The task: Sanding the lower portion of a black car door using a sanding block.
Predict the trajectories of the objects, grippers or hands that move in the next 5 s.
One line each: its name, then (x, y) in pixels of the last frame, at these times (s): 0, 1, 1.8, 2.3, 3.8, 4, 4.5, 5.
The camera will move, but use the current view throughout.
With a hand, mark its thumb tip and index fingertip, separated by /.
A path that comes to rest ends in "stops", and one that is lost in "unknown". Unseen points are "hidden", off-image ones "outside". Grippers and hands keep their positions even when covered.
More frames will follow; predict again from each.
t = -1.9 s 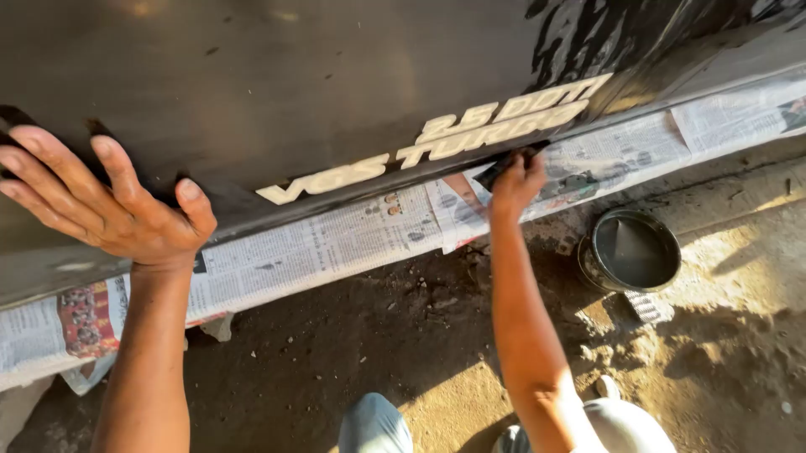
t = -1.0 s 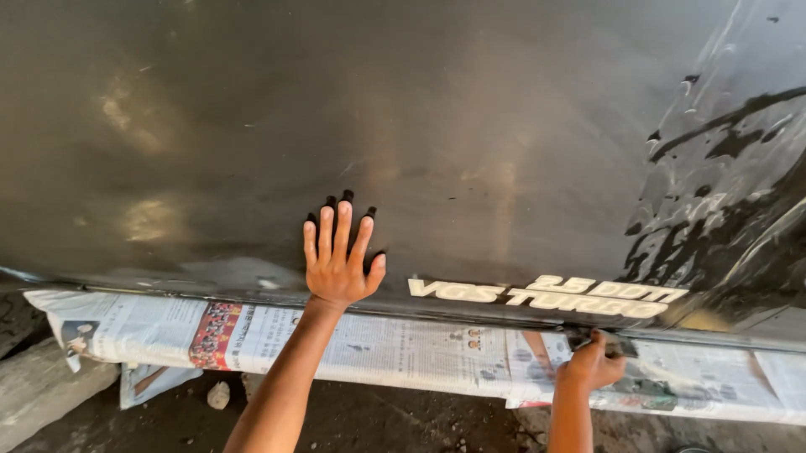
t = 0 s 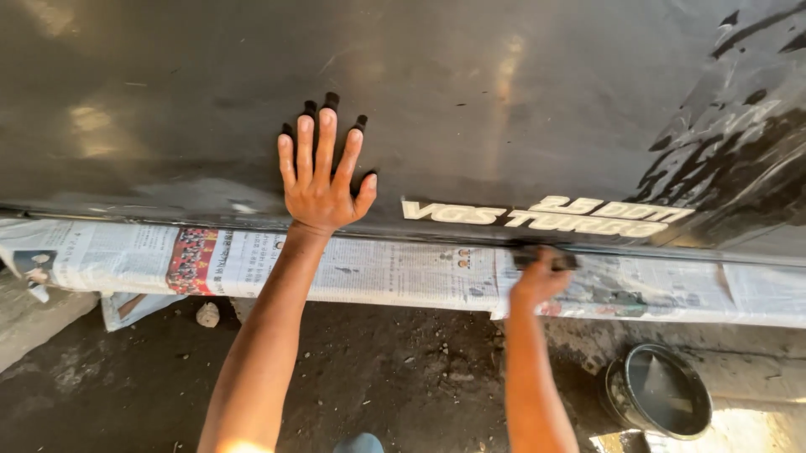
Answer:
dark gray sanding block: (543, 259) (614, 264) (667, 374) (655, 318) (451, 236) (441, 235) (482, 241) (471, 237)
left hand: (368, 170)/(354, 127) (372, 167)/(356, 124) (328, 166)/(303, 124) (402, 181)/(380, 130) (375, 265)/(325, 218) (368, 261)/(323, 218) (359, 264)/(332, 217) (360, 266)/(332, 216)
right hand: (548, 248)/(553, 250) (617, 259)/(624, 256) (642, 390)/(647, 373) (641, 339)/(669, 318) (471, 241)/(434, 235) (475, 229)/(427, 230) (515, 247)/(476, 233) (498, 245)/(467, 233)

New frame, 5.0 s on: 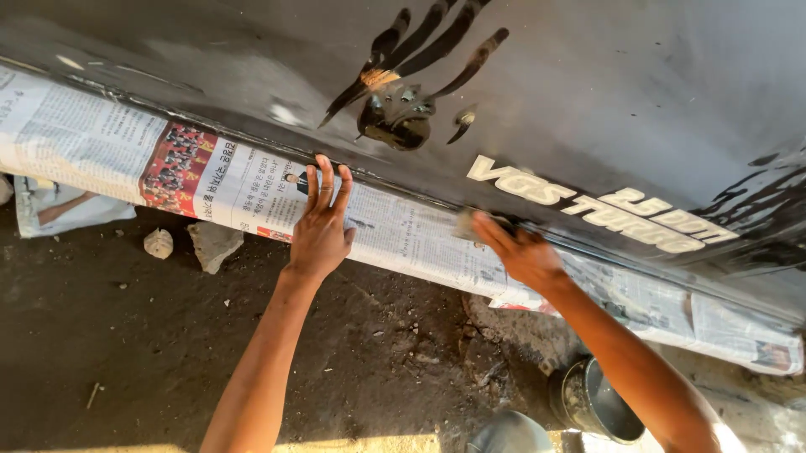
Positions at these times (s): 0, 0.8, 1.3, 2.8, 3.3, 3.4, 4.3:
dark gray sanding block: (479, 226) (484, 232) (436, 217) (467, 230) (449, 225) (381, 197) (484, 256)
left hand: (351, 230)/(344, 164) (373, 241)/(349, 167) (372, 240)/(342, 166) (369, 232)/(349, 167) (368, 232)/(350, 164) (363, 230)/(348, 164) (358, 228)/(352, 164)
right hand: (502, 241)/(479, 221) (512, 240)/(482, 221) (479, 227)/(443, 211) (495, 241)/(468, 221) (471, 230)/(440, 219) (424, 216)/(394, 196) (491, 260)/(497, 244)

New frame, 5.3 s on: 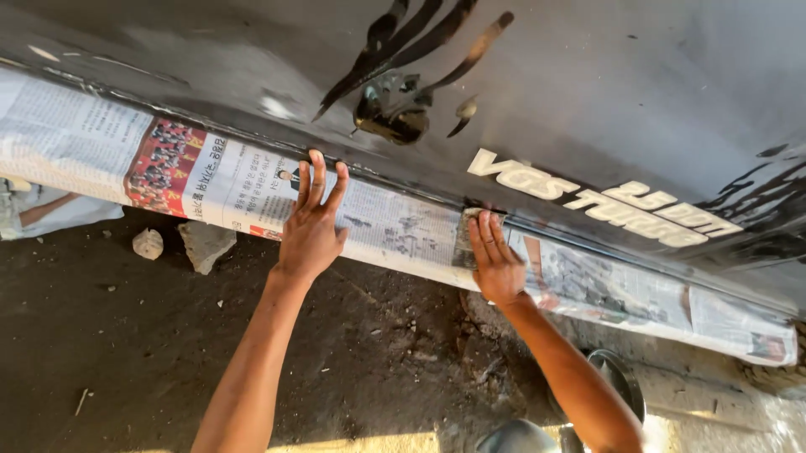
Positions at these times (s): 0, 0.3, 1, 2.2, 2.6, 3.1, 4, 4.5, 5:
dark gray sanding block: (476, 237) (497, 243) (384, 210) hidden hidden hidden (457, 233) (445, 230) (405, 217)
left hand: (347, 227)/(343, 159) (355, 225)/(334, 159) (355, 225)/(342, 161) (707, 107)/outside (385, 93)/outside unknown
right hand: (490, 256)/(473, 222) (522, 261)/(495, 227) (425, 227)/(386, 195) (397, 245)/(385, 204) (410, 220)/(394, 184) (391, 239)/(365, 202) (478, 250)/(453, 216) (463, 242)/(433, 213) (437, 230)/(406, 201)

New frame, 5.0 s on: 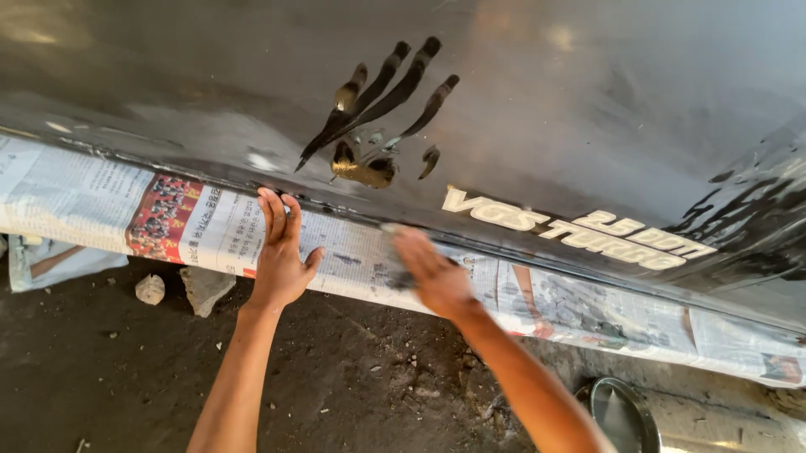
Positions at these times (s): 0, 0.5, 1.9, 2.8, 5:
dark gray sanding block: (401, 254) (376, 248) (473, 268) (428, 263) hidden
left hand: (321, 246)/(286, 192) (317, 249)/(285, 189) (307, 240)/(282, 188) (304, 244)/(289, 188) (349, 263)/(366, 225)
right hand: (433, 265)/(400, 239) (413, 265)/(384, 231) (486, 281)/(468, 248) (452, 273)/(422, 244) unknown

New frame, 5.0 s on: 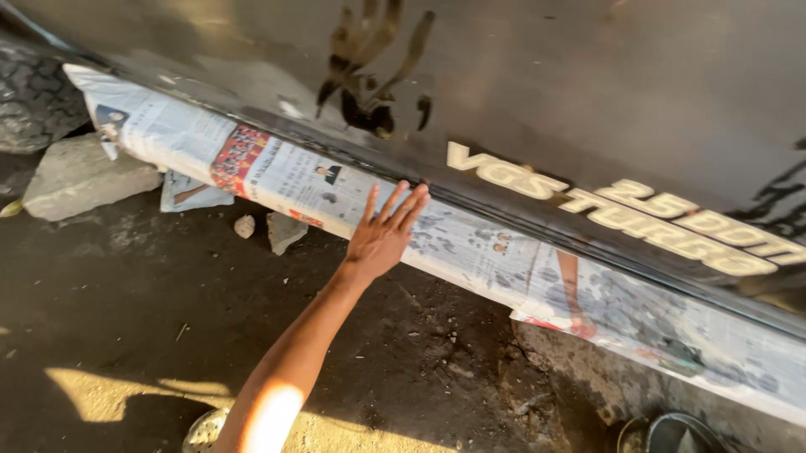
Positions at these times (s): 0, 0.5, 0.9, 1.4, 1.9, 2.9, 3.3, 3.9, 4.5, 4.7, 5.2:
dark gray sanding block: hidden hidden hidden (445, 201) (418, 189) (418, 217) (387, 212) (425, 220) (473, 244) (550, 282) (577, 295)
left hand: (407, 230)/(425, 196) (352, 208)/(321, 163) (363, 204)/(338, 155) (373, 209)/(344, 159) (362, 216)/(354, 161) (346, 212)/(357, 165) (345, 212)/(359, 166) (345, 212)/(358, 165) (345, 211)/(357, 164) (352, 211)/(357, 165) (354, 207)/(359, 168)

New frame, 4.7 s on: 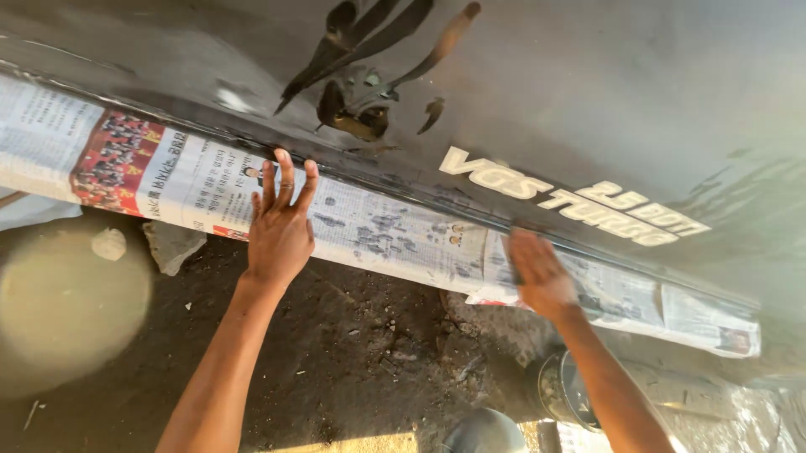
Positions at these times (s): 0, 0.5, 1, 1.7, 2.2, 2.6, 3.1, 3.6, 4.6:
dark gray sanding block: (520, 257) (550, 266) (430, 230) (460, 248) (503, 242) (514, 239) (464, 259) (382, 181) (406, 187)
left hand: (308, 214)/(314, 158) (308, 208)/(313, 160) (297, 217)/(323, 164) (299, 217)/(323, 165) (330, 197)/(297, 151) (451, 226)/(439, 177) (474, 266)/(460, 248) (401, 179)/(348, 171) (422, 197)/(373, 173)
right hand: (515, 267)/(500, 237) (544, 270)/(530, 244) (448, 240)/(417, 213) (456, 242)/(438, 222) (509, 252)/(499, 223) (509, 236)/(503, 215) (476, 244)/(470, 221) (390, 87)/(402, 38) (419, 85)/(441, 38)

